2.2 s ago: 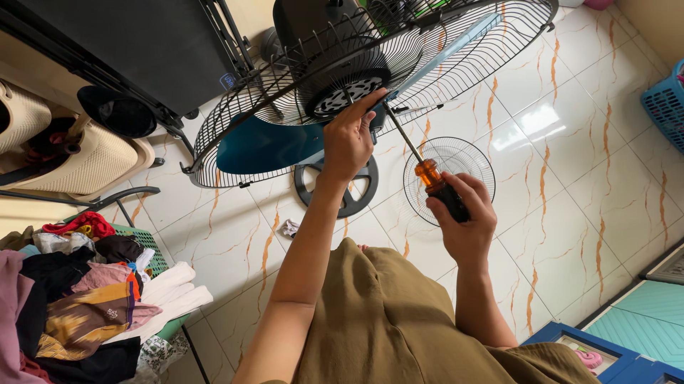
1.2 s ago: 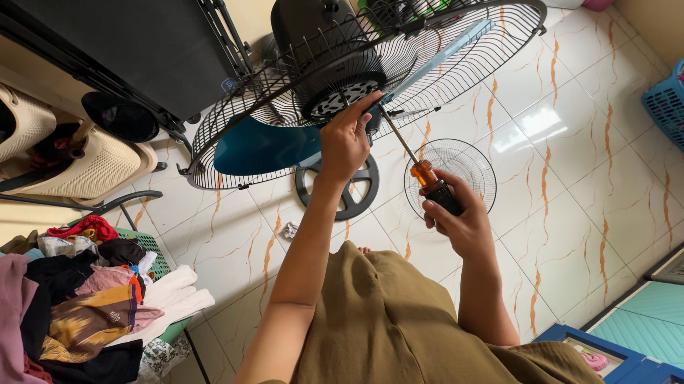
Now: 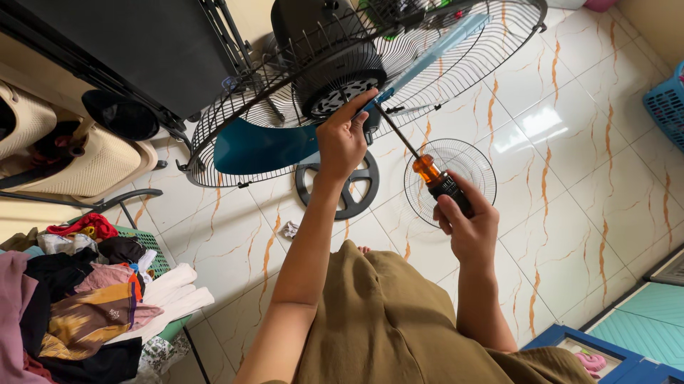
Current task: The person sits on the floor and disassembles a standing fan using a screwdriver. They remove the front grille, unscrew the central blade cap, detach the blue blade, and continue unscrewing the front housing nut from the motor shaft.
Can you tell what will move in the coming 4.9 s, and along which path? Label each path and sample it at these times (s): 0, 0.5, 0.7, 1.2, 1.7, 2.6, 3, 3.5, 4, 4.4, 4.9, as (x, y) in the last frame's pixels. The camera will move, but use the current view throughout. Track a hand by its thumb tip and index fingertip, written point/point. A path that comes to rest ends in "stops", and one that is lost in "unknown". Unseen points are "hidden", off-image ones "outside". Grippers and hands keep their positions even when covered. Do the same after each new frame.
right hand: (441, 198)/(446, 175) (430, 199)/(446, 182) (440, 203)/(454, 174) (422, 205)/(439, 176) (425, 199)/(442, 172) (416, 206)/(431, 178) (430, 203)/(438, 176) (443, 196)/(443, 178) (430, 204)/(444, 175) (425, 201)/(438, 181) (422, 197)/(440, 173)

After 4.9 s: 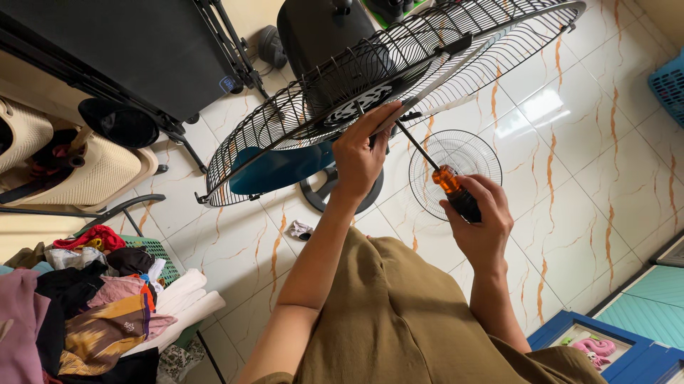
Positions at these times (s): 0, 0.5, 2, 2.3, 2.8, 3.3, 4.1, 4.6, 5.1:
orange and black screwdriver: (445, 179) (475, 180) (480, 137) (407, 178) (475, 175) (431, 192) (422, 187) (425, 183) (420, 192)
left hand: (392, 122)/(395, 101) (398, 119)/(397, 102) (371, 133)/(404, 120) (372, 135)/(404, 116) (361, 145)/(375, 146) (349, 139)/(363, 122) stops
right hand: (442, 201)/(461, 178) (450, 195)/(471, 177) (424, 139)/(453, 133) (386, 176)/(399, 162) (432, 182)/(460, 167) (433, 211)/(443, 187) (420, 204)/(432, 181) (422, 200)/(436, 173) (442, 207)/(430, 190)

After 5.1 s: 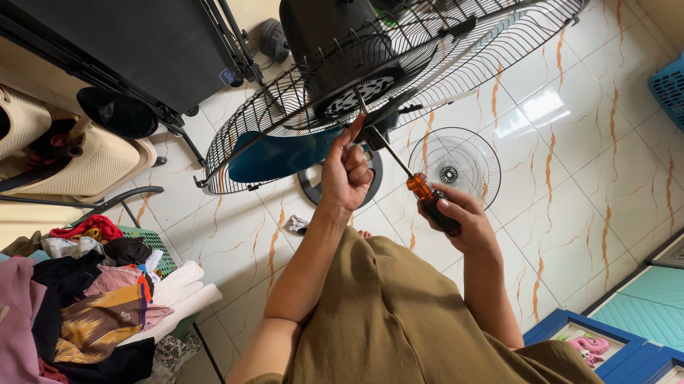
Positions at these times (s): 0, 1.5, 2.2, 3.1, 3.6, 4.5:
blue fan blade with pale back: (360, 99) (359, 102) (358, 101) (359, 100) (387, 90) (393, 73)
left hand: (345, 132)/(361, 116) (349, 135)/(365, 118) (342, 135)/(358, 119) (342, 134)/(357, 119) (346, 144)/(357, 150) (347, 130)/(370, 134)
right hand: (440, 201)/(428, 184) (416, 221)/(427, 196) (422, 225)/(433, 190) (423, 221)/(431, 193) (432, 218)/(434, 188) (427, 217)/(442, 188)

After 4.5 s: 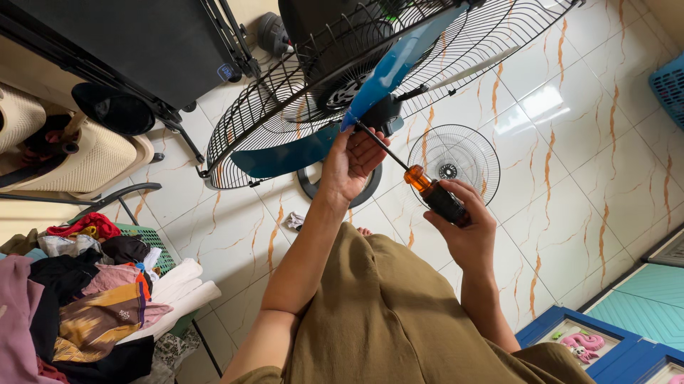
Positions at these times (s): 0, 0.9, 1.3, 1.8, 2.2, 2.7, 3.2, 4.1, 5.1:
orange and black screwdriver: (417, 178) (424, 180) (436, 181) (449, 161) (449, 160) (445, 162) (443, 159) (435, 157) (443, 155)
blue fan blade with pale back: (393, 69) (396, 70) (398, 71) (388, 82) (388, 83) (387, 83) (387, 78) (375, 85) (371, 82)
left hand: (347, 126)/(370, 131) (353, 122)/(373, 127) (353, 126)/(371, 127) (342, 124)/(366, 132) (345, 122)/(363, 131) (343, 124)/(360, 130) (343, 123)/(357, 127) (341, 126)/(350, 134) (341, 126)/(346, 132)
right hand: (428, 215)/(443, 185) (438, 212)/(451, 186) (450, 216)/(467, 186) (461, 195)/(478, 168) (460, 194)/(478, 166) (456, 196)/(476, 169) (453, 193)/(470, 168) (441, 192)/(462, 168) (446, 183)/(464, 164)

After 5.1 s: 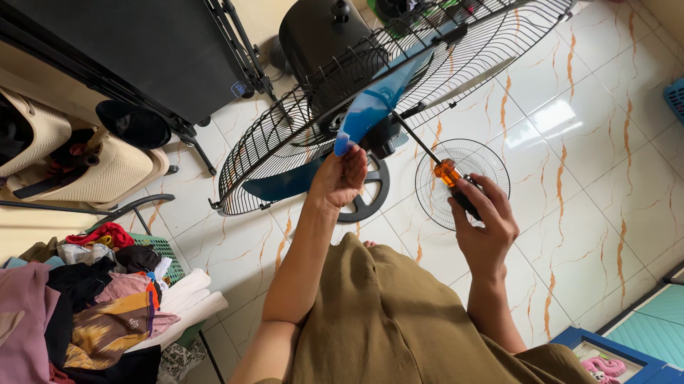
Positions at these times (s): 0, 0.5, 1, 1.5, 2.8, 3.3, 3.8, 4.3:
orange and black screwdriver: (447, 172) (445, 176) (443, 174) (440, 177) (446, 174) (446, 173) (436, 175) (450, 194)
blue fan blade with pale back: (376, 99) (384, 102) (383, 94) (381, 100) (381, 95) (381, 93) (378, 93) (421, 142)
left hand: (347, 142)/(352, 148) (347, 138)/(355, 149) (347, 137)/(354, 145) (348, 138)/(353, 148) (344, 137)/(348, 148) (345, 134)/(348, 147) (344, 135)/(347, 145) (358, 150)/(356, 160)
right hand: (451, 199)/(468, 181) (470, 197)/(461, 177) (444, 207)/(468, 178) (448, 203)/(457, 176) (473, 196)/(468, 176) (459, 203)/(471, 180) (433, 206)/(450, 172) (429, 197)/(447, 170)

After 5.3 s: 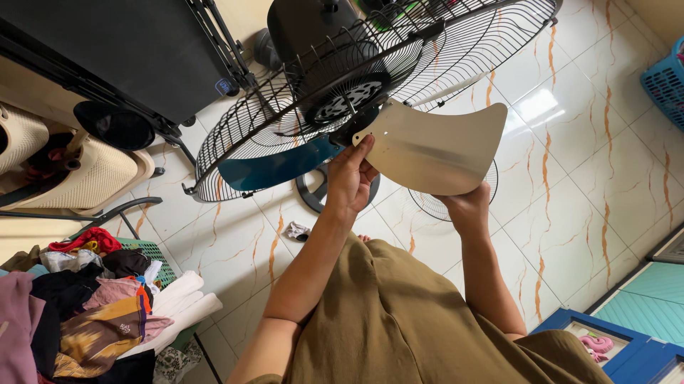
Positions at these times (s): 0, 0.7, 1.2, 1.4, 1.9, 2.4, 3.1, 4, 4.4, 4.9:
orange and black screwdriver: hidden hidden hidden hidden (521, 236) (500, 271) (393, 342) outside outside outside
blue fan blade with pale back: (433, 149) (437, 187) (444, 200) (445, 203) (443, 218) (417, 264) (363, 319) outside outside outside
left hand: (365, 141)/(371, 136) (364, 159)/(368, 150) (365, 167)/(376, 151) (366, 167)/(375, 151) (365, 181)/(374, 166) (370, 213)/(374, 205) (418, 274)/(405, 287) outside outside outside
right hand: (433, 186)/(437, 178) (440, 226)/(447, 215) (440, 246)/(450, 237) (447, 249)/(455, 239) (507, 255)/(498, 237) (487, 286)/(483, 275) (374, 350)/(379, 344) outside outside outside

